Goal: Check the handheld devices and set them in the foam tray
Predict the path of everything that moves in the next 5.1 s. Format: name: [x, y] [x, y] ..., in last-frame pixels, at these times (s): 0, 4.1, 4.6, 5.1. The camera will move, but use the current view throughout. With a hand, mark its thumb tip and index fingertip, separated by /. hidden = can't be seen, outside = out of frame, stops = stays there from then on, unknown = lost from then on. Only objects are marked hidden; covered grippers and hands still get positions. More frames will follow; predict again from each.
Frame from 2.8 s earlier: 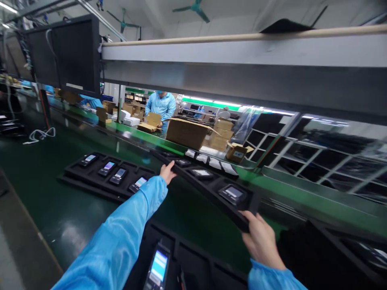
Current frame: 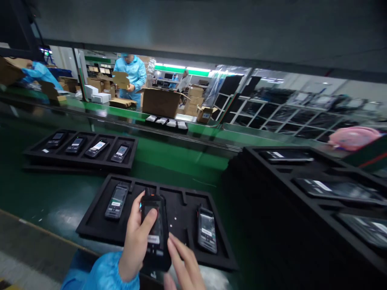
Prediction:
black handheld device: [154, 230] [173, 216] stops
black handheld device: [207, 230] [144, 245] [151, 244] [158, 244]
left hand: [153, 206]/[145, 192] [155, 242]/[133, 205] [162, 243]/[144, 204] [153, 244]/[140, 198]
right hand: [175, 266]/[170, 240] [167, 285]/[154, 243] [167, 272]/[154, 238] [165, 275]/[161, 232]

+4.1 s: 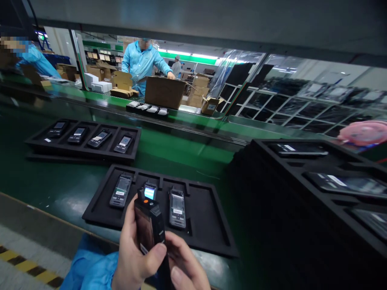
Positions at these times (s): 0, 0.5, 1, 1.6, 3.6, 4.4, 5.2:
black handheld device: [151, 235] [158, 234] [165, 234] [163, 234] [218, 213] [212, 215] [212, 215]
left hand: [164, 234]/[138, 196] [171, 235]/[149, 195] [161, 235]/[145, 189] [167, 241]/[153, 193] [125, 203]/[126, 192] [124, 202]/[125, 197] [123, 203]/[125, 199]
right hand: [176, 275]/[161, 233] [175, 262]/[160, 228] [173, 264]/[166, 222] [169, 263]/[169, 226] [222, 219]/[219, 219] [152, 214]/[151, 203] [153, 211]/[151, 211]

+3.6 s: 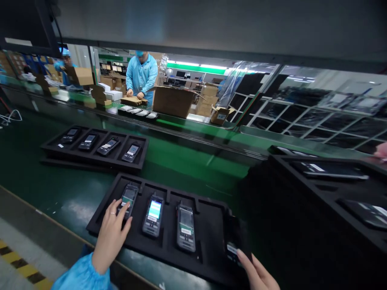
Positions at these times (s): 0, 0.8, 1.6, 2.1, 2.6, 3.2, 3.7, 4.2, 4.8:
left hand: [129, 217]/[131, 204] [128, 215]/[129, 210] [127, 216]/[129, 211] [127, 216]/[129, 211] [131, 210]/[128, 200] [135, 204]/[132, 192] [136, 204]/[133, 191] [125, 207]/[126, 198] [128, 209]/[127, 196]
right hand: [238, 248]/[233, 246] [157, 232]/[157, 219] [158, 229]/[156, 227] [158, 231]/[156, 226] [159, 222]/[159, 212] [159, 214]/[160, 204] [163, 214]/[162, 206] [162, 217]/[158, 211] [164, 216]/[160, 209]

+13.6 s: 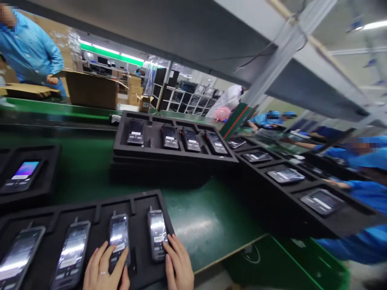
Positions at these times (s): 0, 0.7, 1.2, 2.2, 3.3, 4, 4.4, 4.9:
right hand: [169, 256]/[163, 242] [169, 254]/[163, 242] [169, 253]/[163, 242] [160, 232]/[159, 217] [167, 236]/[161, 227] [169, 236]/[163, 227] [167, 236]/[161, 227] [167, 235]/[164, 221]

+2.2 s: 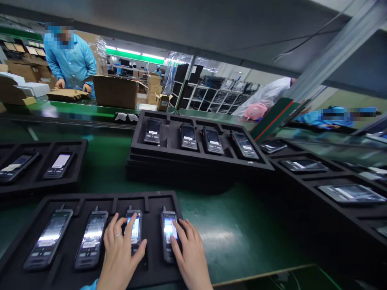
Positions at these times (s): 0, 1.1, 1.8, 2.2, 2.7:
left hand: [140, 234]/[136, 214] [134, 239]/[132, 223] [135, 244]/[134, 229] [134, 244]/[133, 230] [133, 241]/[129, 223]
right hand: [174, 235]/[174, 220] [181, 242]/[175, 231] [183, 242]/[177, 231] [181, 242]/[175, 231] [181, 241]/[178, 225]

